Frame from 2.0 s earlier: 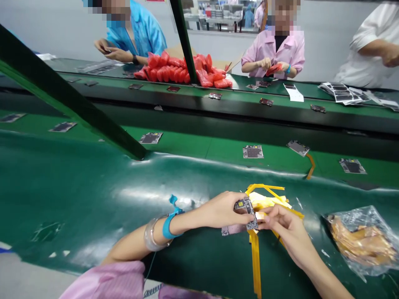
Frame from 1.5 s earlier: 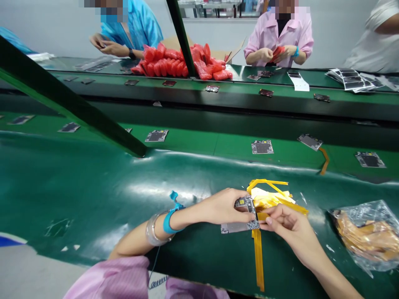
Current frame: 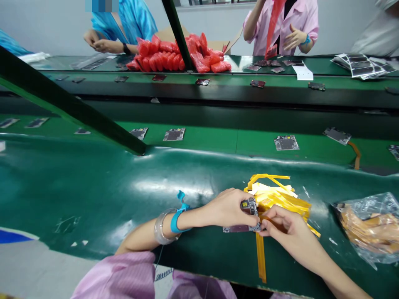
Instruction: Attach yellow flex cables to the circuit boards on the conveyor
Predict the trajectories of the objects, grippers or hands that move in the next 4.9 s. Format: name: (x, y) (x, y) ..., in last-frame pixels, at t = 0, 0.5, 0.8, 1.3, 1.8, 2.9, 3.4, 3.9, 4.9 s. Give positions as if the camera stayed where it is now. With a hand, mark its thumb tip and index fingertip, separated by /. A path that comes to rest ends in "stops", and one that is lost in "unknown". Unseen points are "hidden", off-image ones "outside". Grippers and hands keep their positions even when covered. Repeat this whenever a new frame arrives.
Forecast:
circuit board: (244, 216) (245, 217) (245, 182) (255, 131) stops
circuit board: (139, 133) (139, 133) (139, 133) (139, 133) hidden (252, 213) (252, 211) (243, 217) (242, 221)
yellow flex cable: (267, 218) (286, 246) (284, 208) (275, 145) stops
left hand: (258, 222)/(243, 215) (265, 206)/(250, 214) (232, 156)/(231, 162) (176, 134)/(174, 132) unknown
right hand: (260, 222)/(263, 229) (257, 219)/(254, 214) (257, 180)/(257, 181) (286, 148)/(286, 148) (297, 190)/(293, 189) (268, 204)/(268, 207) (268, 214)/(267, 207) (269, 213)/(271, 223) (264, 218)/(266, 229)

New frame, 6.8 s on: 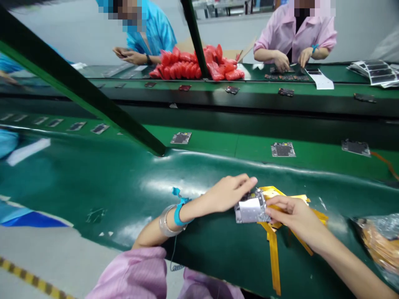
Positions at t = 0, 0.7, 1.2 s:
circuit board: (252, 208) (249, 137) (249, 137)
yellow flex cable: (287, 228) (264, 151) (264, 151)
left hand: (255, 180)/(249, 192) (188, 141)/(188, 138) (180, 147)/(183, 139)
right hand: (262, 210)/(262, 209) (281, 164)/(281, 165) (309, 202)/(304, 198)

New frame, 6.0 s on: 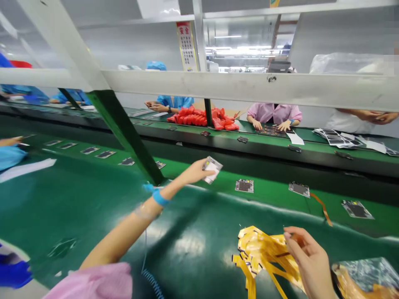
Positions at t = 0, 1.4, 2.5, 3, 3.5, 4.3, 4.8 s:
circuit board: (212, 169) (250, 236) (247, 248) (247, 251) (247, 250) (243, 199) (245, 177)
yellow flex cable: (293, 239) (281, 249) (271, 261) (273, 260) (271, 262) (267, 227) (261, 189)
left hand: (218, 172)/(216, 169) (264, 230)/(261, 236) (259, 252)/(251, 254) (258, 256)/(252, 258) (258, 256)/(253, 257) (213, 184)/(214, 184) (183, 169)/(182, 167)
right hand: (284, 233)/(284, 231) (279, 257)/(278, 245) (266, 257)/(266, 272) (262, 258)/(259, 270) (260, 259)/(255, 269) (253, 199)/(253, 201) (265, 200)/(265, 201)

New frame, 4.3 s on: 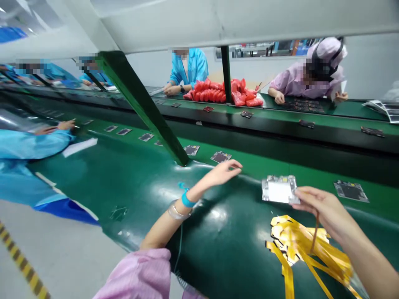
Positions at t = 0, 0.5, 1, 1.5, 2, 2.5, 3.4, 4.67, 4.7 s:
circuit board: (280, 189) outside stops
circuit board: (191, 150) (198, 153) (254, 178) (293, 239) (299, 241) (290, 243) (287, 245) (297, 167) (297, 167)
yellow flex cable: (316, 226) outside stops
yellow flex cable: hidden hidden (294, 241) (329, 243) (320, 257) (315, 256) (312, 262) (319, 181) (319, 181)
left hand: (243, 170)/(242, 169) (207, 151)/(205, 148) (254, 174)/(245, 167) (295, 235)/(288, 230) (298, 244)/(293, 238) (302, 252)/(298, 246) (295, 257)/(291, 251) (207, 158)/(208, 156) (207, 159)/(209, 157)
right hand: (295, 191)/(291, 192) (305, 191)/(303, 192) (286, 235)/(286, 240) (331, 237)/(328, 236) (310, 253)/(306, 251) (311, 255)/(308, 265) (301, 258)/(299, 264) (272, 159)/(271, 163) (275, 163)/(274, 166)

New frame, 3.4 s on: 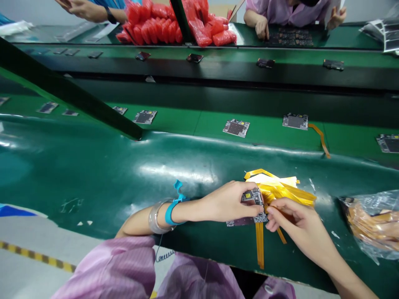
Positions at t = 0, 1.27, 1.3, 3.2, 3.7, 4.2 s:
circuit board: (249, 208) (265, 113) stops
circuit board: (120, 110) (120, 110) (120, 110) hidden (229, 149) (259, 206)
yellow flex cable: (278, 213) (304, 128) stops
yellow flex cable: hidden hidden hidden (312, 201) (310, 212) (293, 206)
left hand: (262, 211)/(259, 206) (164, 124)/(166, 122) (164, 125)/(167, 123) unknown
right hand: (268, 210)/(267, 214) (243, 112)/(242, 118) (247, 116)/(246, 121) (304, 187)/(300, 188) (294, 194)/(288, 191) (275, 199)/(275, 203)

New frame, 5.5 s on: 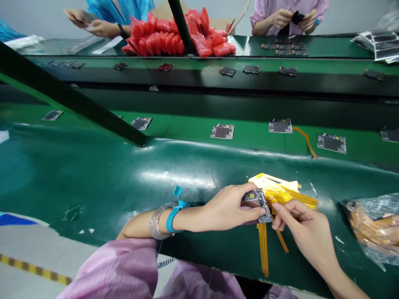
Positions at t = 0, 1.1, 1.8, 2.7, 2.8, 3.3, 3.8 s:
circuit board: (256, 207) (255, 209) (247, 202) (226, 121) stops
circuit board: hidden (126, 120) (126, 120) (137, 122) (138, 122) (142, 123) (217, 136)
yellow flex cable: (281, 211) (275, 214) (279, 231) (243, 133) stops
left hand: (264, 212)/(263, 202) (262, 213)/(257, 204) (254, 183)/(249, 194) unknown
right hand: (273, 205)/(277, 223) (267, 209)/(271, 223) (257, 202)/(254, 204) (261, 147)/(262, 149) (277, 159)/(275, 160) (256, 187)/(251, 185) (253, 182)/(252, 183)

